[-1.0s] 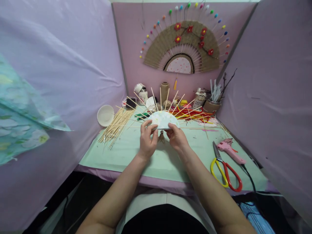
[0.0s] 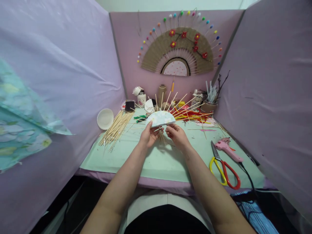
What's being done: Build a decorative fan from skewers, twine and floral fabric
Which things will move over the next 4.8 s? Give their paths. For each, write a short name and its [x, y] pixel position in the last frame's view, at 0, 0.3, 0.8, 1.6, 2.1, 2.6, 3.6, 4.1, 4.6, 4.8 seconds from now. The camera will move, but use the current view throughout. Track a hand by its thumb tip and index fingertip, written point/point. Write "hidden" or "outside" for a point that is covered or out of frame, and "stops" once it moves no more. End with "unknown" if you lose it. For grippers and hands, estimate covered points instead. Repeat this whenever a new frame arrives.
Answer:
right hand: [168, 125]/[168, 126] [172, 124]/[174, 124] [175, 124]/[176, 126] [171, 126]/[172, 125] [170, 125]/[171, 128] [174, 125]/[174, 128] [160, 134]/[163, 136] [159, 135]/[162, 137] [171, 137]/[170, 138] [176, 145]/[176, 145]

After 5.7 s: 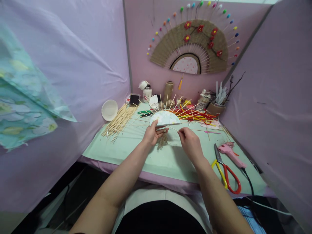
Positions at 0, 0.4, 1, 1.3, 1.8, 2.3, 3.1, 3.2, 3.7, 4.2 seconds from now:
short thin wooden stick: [174, 131] [175, 131] [176, 132] [177, 132] [177, 132] [180, 131] stops
right hand: [179, 132]/[178, 135] [179, 131]/[178, 135] [182, 133]/[180, 135] [183, 132]/[181, 135] [182, 132]/[182, 136] [186, 132]/[185, 135] [189, 132]/[188, 134] [189, 131]/[187, 134] [189, 133]/[188, 135] [187, 131]/[186, 134]

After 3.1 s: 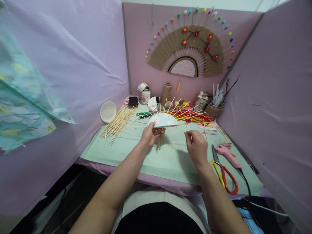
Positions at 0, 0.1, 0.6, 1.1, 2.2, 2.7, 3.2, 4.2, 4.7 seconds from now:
floral fabric fan with skewer ribs and tassel: [163, 120] [163, 120] [163, 120] [164, 122] [163, 120] [164, 121] [167, 114] [163, 104] [159, 103]
short thin wooden stick: [181, 132] [181, 132] [182, 133] [180, 132] hidden hidden hidden [167, 134] [167, 134]
left hand: [156, 122]/[159, 122] [156, 123]/[159, 123] [155, 123]/[159, 123] [157, 124]/[160, 124] [155, 123]/[159, 124] [157, 123]/[161, 123] [162, 118]/[163, 116] [156, 108]/[158, 108] [151, 107]/[155, 108]
right hand: [187, 133]/[186, 135] [187, 133]/[185, 135] [187, 134]/[186, 137] [185, 132]/[184, 135] [194, 136]/[196, 139] [176, 132]/[179, 137] [180, 127]/[180, 131] [171, 131]/[173, 129] [160, 123]/[160, 126]

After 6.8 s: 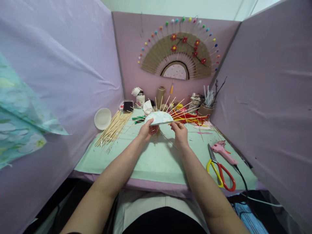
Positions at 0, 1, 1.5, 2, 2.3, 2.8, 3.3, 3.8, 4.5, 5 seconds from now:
floral fabric fan with skewer ribs and tassel: [159, 118] [159, 131] [170, 179] [148, 142] [144, 135] [147, 136] [153, 136] [159, 127] [157, 135] [155, 135]
short thin wooden stick: [165, 136] hidden hidden hidden [168, 139] [193, 133] [216, 127] hidden hidden hidden
left hand: [154, 119]/[155, 121] [149, 132]/[152, 131] [152, 167]/[160, 163] [138, 146]/[142, 146] [137, 138]/[143, 140] [141, 138]/[146, 139] [147, 137]/[151, 138] [150, 127]/[157, 131] [150, 135]/[155, 140] [158, 156]/[161, 157]

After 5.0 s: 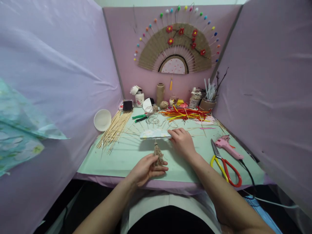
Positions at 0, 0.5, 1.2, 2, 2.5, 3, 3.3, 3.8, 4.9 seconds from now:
floral fabric fan with skewer ribs and tassel: [155, 134] [156, 143] stops
long strand of jute twine: [154, 121] [154, 121] [155, 119] [163, 106] [220, 48] [195, 85] [169, 124] [159, 122] [173, 120]
left hand: [159, 155]/[162, 155] [170, 181]/[171, 180] [165, 177]/[169, 173] [156, 188]/[161, 182] [159, 185]/[164, 180] [160, 173]/[165, 167] [141, 139]/[143, 134] [160, 110]/[157, 107] [171, 114]/[171, 106]
right hand: [172, 137]/[168, 133] [174, 145]/[168, 139] [167, 121]/[166, 119] [180, 80]/[178, 82] outside unknown

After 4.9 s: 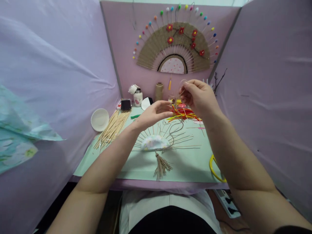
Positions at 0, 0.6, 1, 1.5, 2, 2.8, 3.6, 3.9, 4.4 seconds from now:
long strand of jute twine: [175, 120] [165, 120] [161, 120] [163, 101] [164, 115] [166, 119] [164, 137] [157, 136] [156, 141]
left hand: [173, 114]/[172, 106] [160, 103]/[163, 104] [159, 102]/[160, 103] [149, 99]/[147, 102] [148, 118]/[146, 113] [169, 118]/[170, 125] [157, 137]/[154, 142] [157, 138]/[155, 142] [145, 138]/[146, 137]
right hand: [182, 81]/[186, 88] [169, 110]/[171, 115] [163, 114]/[166, 117] [198, 99]/[201, 102] [194, 110]/[197, 113] [175, 118]/[177, 121] [174, 135]/[174, 134] [160, 137]/[159, 133] [167, 135]/[167, 138]

